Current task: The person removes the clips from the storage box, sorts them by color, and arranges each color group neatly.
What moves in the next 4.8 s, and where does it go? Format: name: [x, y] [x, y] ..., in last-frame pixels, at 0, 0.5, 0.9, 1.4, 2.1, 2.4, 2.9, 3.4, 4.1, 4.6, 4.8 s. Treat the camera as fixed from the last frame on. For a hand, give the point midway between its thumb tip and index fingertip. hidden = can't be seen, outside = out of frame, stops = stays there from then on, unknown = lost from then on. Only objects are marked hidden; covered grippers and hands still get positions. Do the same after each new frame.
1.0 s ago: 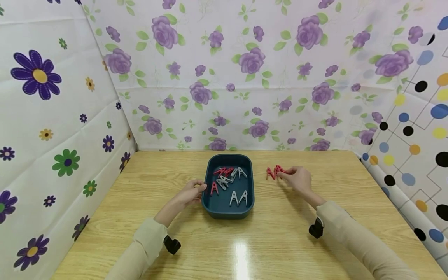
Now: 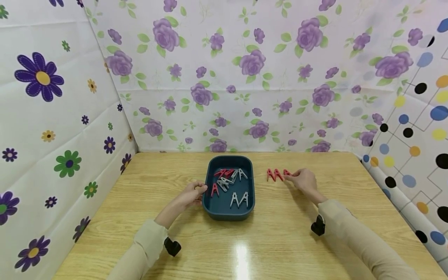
right hand: [284, 177] [283, 179] [286, 177] [286, 172] [280, 169] [277, 168] [271, 171] [264, 168] [253, 168] [244, 172] [243, 172]

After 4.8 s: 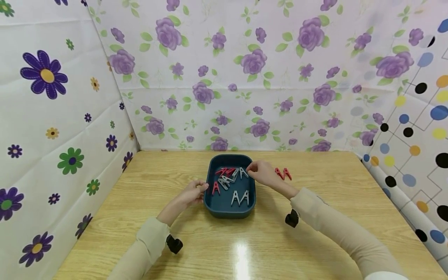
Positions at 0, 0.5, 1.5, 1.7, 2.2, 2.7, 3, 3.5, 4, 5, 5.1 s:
red clip: [216, 187] [216, 187] [216, 187] [216, 187] [216, 187] [217, 186] [217, 187] [219, 183] [221, 178] [230, 163] [231, 162]
right hand: [244, 170] [236, 173] [220, 179] [218, 180] [217, 191] [218, 191] [216, 192] [220, 187] [224, 181] [231, 166] [232, 165]

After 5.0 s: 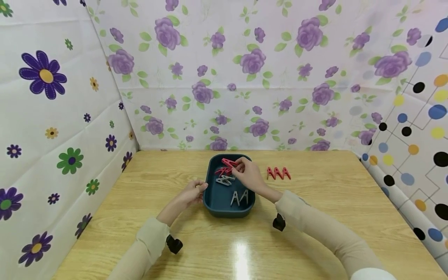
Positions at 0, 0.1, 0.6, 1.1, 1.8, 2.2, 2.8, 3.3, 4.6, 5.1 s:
red clip: [230, 163] [231, 162] [237, 161] [246, 163] [257, 165] [262, 166] [277, 167] [285, 168] [294, 173] [294, 173]
right hand: [230, 166] [232, 165] [238, 165] [246, 166] [257, 170] [262, 172] [274, 173] [281, 173] [291, 178] [291, 178]

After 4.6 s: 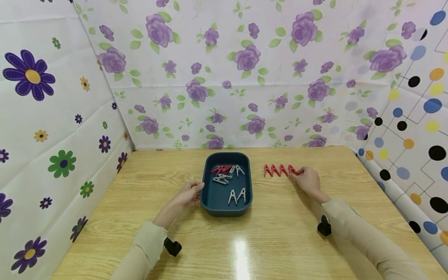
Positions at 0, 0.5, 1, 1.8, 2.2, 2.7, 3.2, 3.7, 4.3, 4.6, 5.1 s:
right hand: [288, 174] [288, 175] [287, 174] [289, 170] [289, 167] [283, 167] [278, 166] [273, 162] [263, 160] [257, 160] [250, 157]

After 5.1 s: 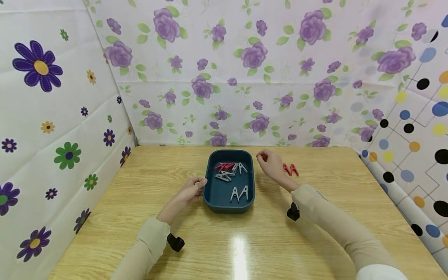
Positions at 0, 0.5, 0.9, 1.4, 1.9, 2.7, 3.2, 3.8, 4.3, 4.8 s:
right hand: [254, 155] [247, 153] [242, 153] [236, 154] [233, 156] [227, 164] [222, 168] [230, 172] [225, 175] [229, 176]

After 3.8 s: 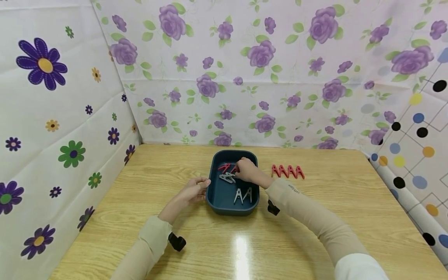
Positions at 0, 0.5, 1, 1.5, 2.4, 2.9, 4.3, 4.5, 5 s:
red clip: [234, 170] [233, 172] [234, 172] [233, 167] [236, 160] [241, 158] [249, 158] [251, 157] [252, 158]
right hand: [235, 173] [229, 175] [233, 177] [233, 168] [235, 162] [239, 161] [247, 159] stops

